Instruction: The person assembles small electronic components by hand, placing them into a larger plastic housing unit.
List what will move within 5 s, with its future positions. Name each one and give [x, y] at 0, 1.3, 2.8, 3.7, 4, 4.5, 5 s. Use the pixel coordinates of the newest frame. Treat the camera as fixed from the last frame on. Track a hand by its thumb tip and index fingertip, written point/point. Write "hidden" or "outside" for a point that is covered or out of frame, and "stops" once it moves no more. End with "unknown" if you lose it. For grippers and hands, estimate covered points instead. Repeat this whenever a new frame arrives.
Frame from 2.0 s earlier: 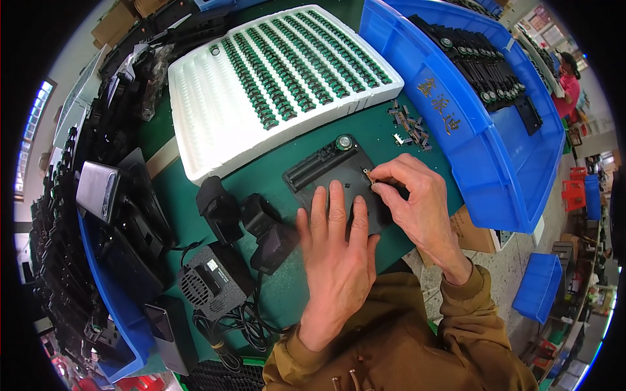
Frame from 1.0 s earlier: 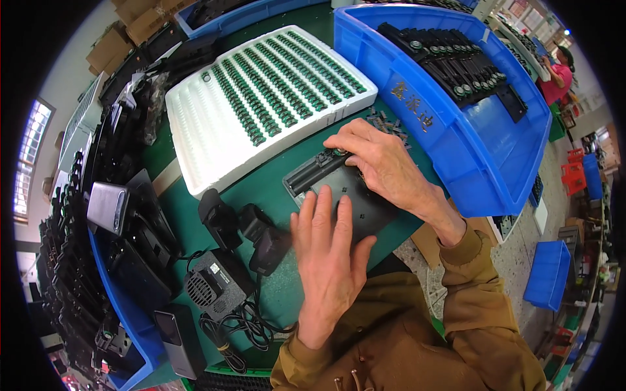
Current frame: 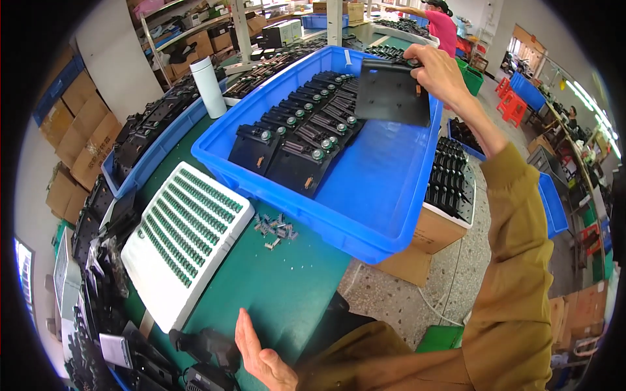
black plastic housing plate: [393, 93] [406, 115] [405, 114] [391, 110] stops
black plastic housing plate: hidden hidden hidden [127, 215] [127, 215] [127, 214] [116, 197]
left hand: [268, 353]/[244, 314] [262, 342]/[259, 320] [263, 338]/[262, 321] [304, 324]/[286, 309] [311, 319]/[293, 304] [315, 325]/[296, 304] [314, 320]/[298, 303]
right hand: [416, 70]/[407, 55] [422, 98]/[422, 97] [412, 106]/[406, 102] [263, 100]/[252, 96] [147, 203]/[145, 190] [143, 204]/[138, 197] [129, 178]/[130, 178]

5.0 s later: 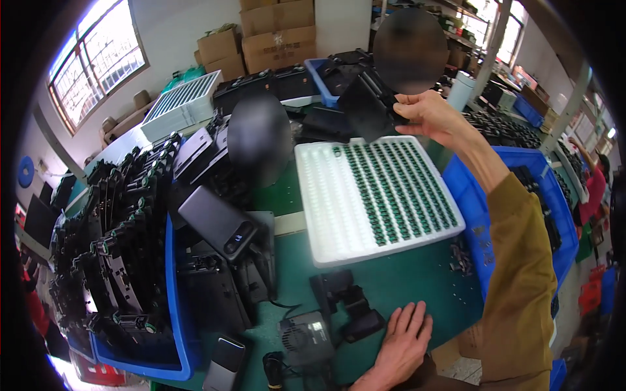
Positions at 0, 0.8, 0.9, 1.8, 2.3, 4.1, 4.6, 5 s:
black plastic housing plate: [368, 106] [402, 299] stops
right hand: [392, 107]/[388, 107] [407, 261]/[406, 268] [407, 260]/[406, 268] [376, 160]/[372, 156] [340, 152]/[338, 150] [415, 268]/[412, 265] stops

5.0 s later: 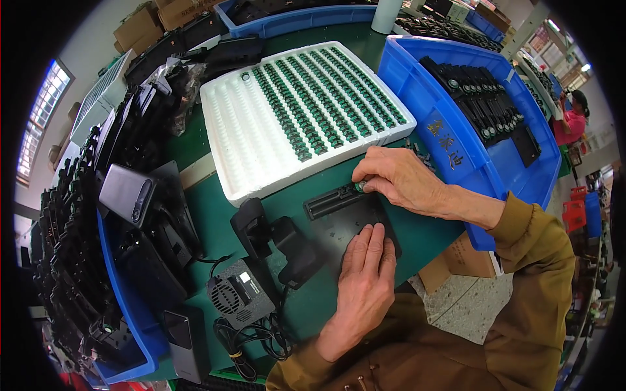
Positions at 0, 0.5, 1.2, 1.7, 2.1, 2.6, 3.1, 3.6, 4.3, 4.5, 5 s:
small narrow switch board: hidden hidden hidden hidden hidden [389, 200] [380, 214] stops
right hand: [368, 186]/[363, 179] [372, 177]/[366, 170] [370, 186]/[360, 179] [416, 173]/[410, 164] [412, 177]/[410, 170] [397, 205]/[390, 197] [392, 216]/[383, 209] [389, 218]/[380, 209] [389, 220]/[381, 212] stops

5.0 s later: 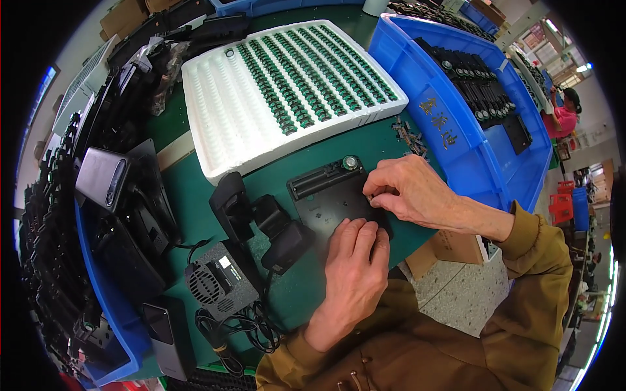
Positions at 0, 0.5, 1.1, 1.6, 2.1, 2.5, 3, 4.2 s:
black plastic housing plate: [338, 200] [338, 200] [337, 204] [381, 168] [535, 120] [524, 139] [512, 137] [508, 136]
small narrow switch board: [369, 197] [369, 197] [366, 201] [415, 158] [541, 134] [531, 153] [518, 151] [511, 151]
right hand: [377, 202]/[374, 193] [377, 200]/[375, 191] [360, 178]/[338, 158] [407, 132]/[403, 113] [553, 127]/[554, 112] [541, 145]/[543, 141] [529, 140]/[529, 139] [525, 139]/[524, 137]

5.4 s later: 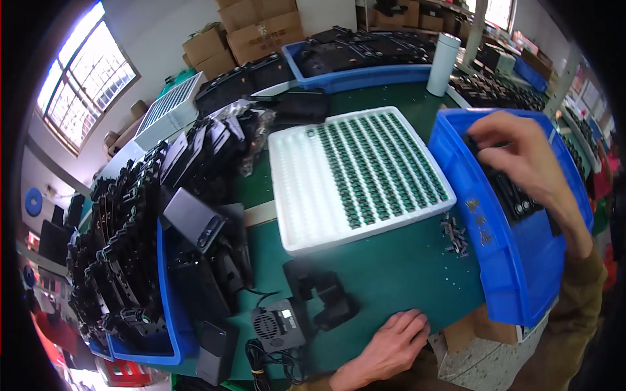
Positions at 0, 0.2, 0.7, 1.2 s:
right hand: [486, 150]/[475, 133] [375, 138]/[370, 124] [323, 114]/[323, 104] [326, 107]/[325, 107]

